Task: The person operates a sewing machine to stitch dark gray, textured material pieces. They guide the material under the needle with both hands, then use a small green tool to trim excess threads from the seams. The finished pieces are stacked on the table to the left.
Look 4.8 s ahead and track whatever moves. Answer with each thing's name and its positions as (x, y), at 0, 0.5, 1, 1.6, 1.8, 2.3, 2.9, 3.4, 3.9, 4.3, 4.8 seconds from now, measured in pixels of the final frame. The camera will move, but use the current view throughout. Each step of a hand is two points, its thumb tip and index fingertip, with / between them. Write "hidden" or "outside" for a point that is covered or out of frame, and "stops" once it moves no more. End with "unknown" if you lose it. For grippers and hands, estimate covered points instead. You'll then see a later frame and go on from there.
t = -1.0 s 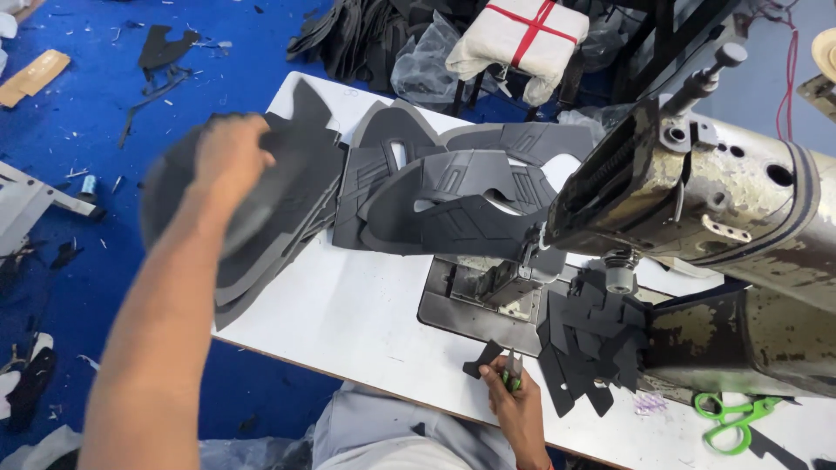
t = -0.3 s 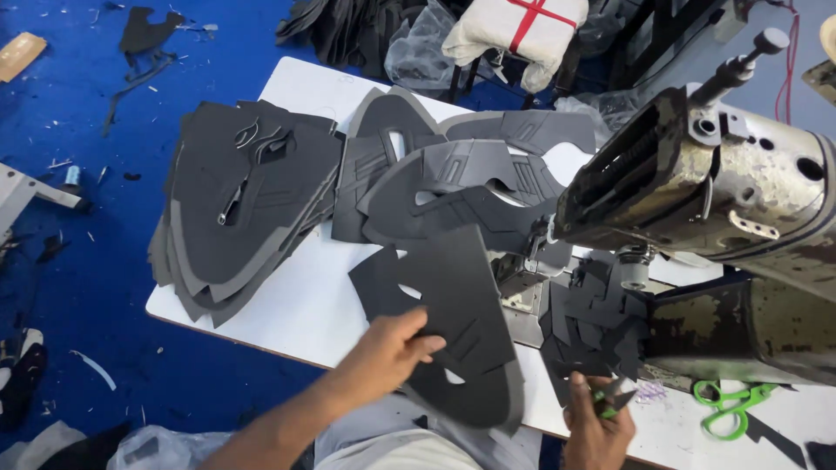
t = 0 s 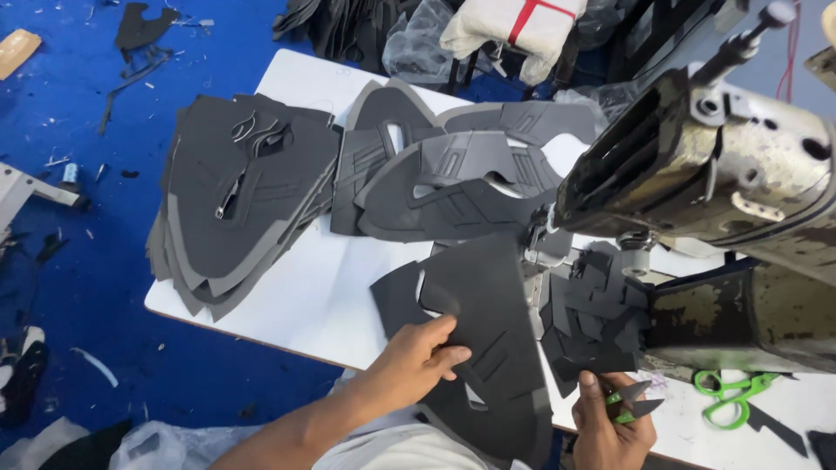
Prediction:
small green thread snips: (631, 403) (562, 386) (538, 385) (561, 351) (563, 347) (570, 306) (567, 266) (585, 281) (597, 253) hidden hidden
dark gray shoe upper: (477, 342) (485, 350) (476, 346) (489, 342) (489, 338) (504, 313) (501, 284) (506, 266) (510, 239) stops
small dark gray overlay piece: (590, 359) (503, 374) (504, 343) (518, 343) (518, 338) (526, 300) (527, 273) (535, 259) (532, 233) (536, 219) (537, 208)
left hand: (469, 350)/(443, 345) (478, 351)/(482, 352) (481, 348)/(465, 361) (482, 352)/(470, 350) (485, 352)/(483, 336) (500, 324)/(494, 314) (500, 287)/(490, 286) (504, 269)/(503, 254) (512, 244)/(509, 231) (513, 227)/(494, 221) (515, 215)/(497, 214)
right hand: (589, 374)/(593, 374) (522, 370)/(542, 349) (503, 365)/(524, 348) (536, 338)/(550, 320) (529, 333)/(550, 327) (521, 295)/(566, 304) (520, 259)/(574, 256) (545, 267)/(588, 268) (555, 245)/(593, 239) (568, 226)/(585, 218) (571, 220)/(583, 205)

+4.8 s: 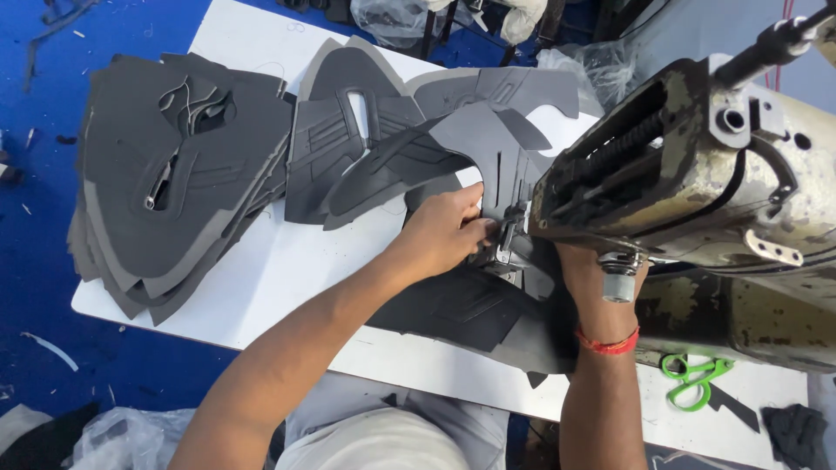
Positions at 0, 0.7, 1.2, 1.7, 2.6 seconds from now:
small green thread snips: hidden hidden hidden (508, 340) (475, 360)
dark gray shoe upper: (486, 245) (492, 245) (504, 255) (500, 263) (500, 263)
small dark gray overlay piece: (517, 215) (505, 185) (496, 194) (474, 238) (474, 238)
dark gray shoe upper with stitched overlays: (389, 167) (359, 162) (335, 197) (240, 171) (323, 135)
left hand: (493, 224)/(473, 221) (445, 92)/(451, 84) (421, 153)/(400, 140) (367, 257)/(317, 263) (416, 175)/(381, 97)
right hand: (552, 224)/(566, 207) (529, 199)/(533, 176) (549, 206)/(555, 185) (483, 332)/(513, 313) (443, 343)/(453, 332)

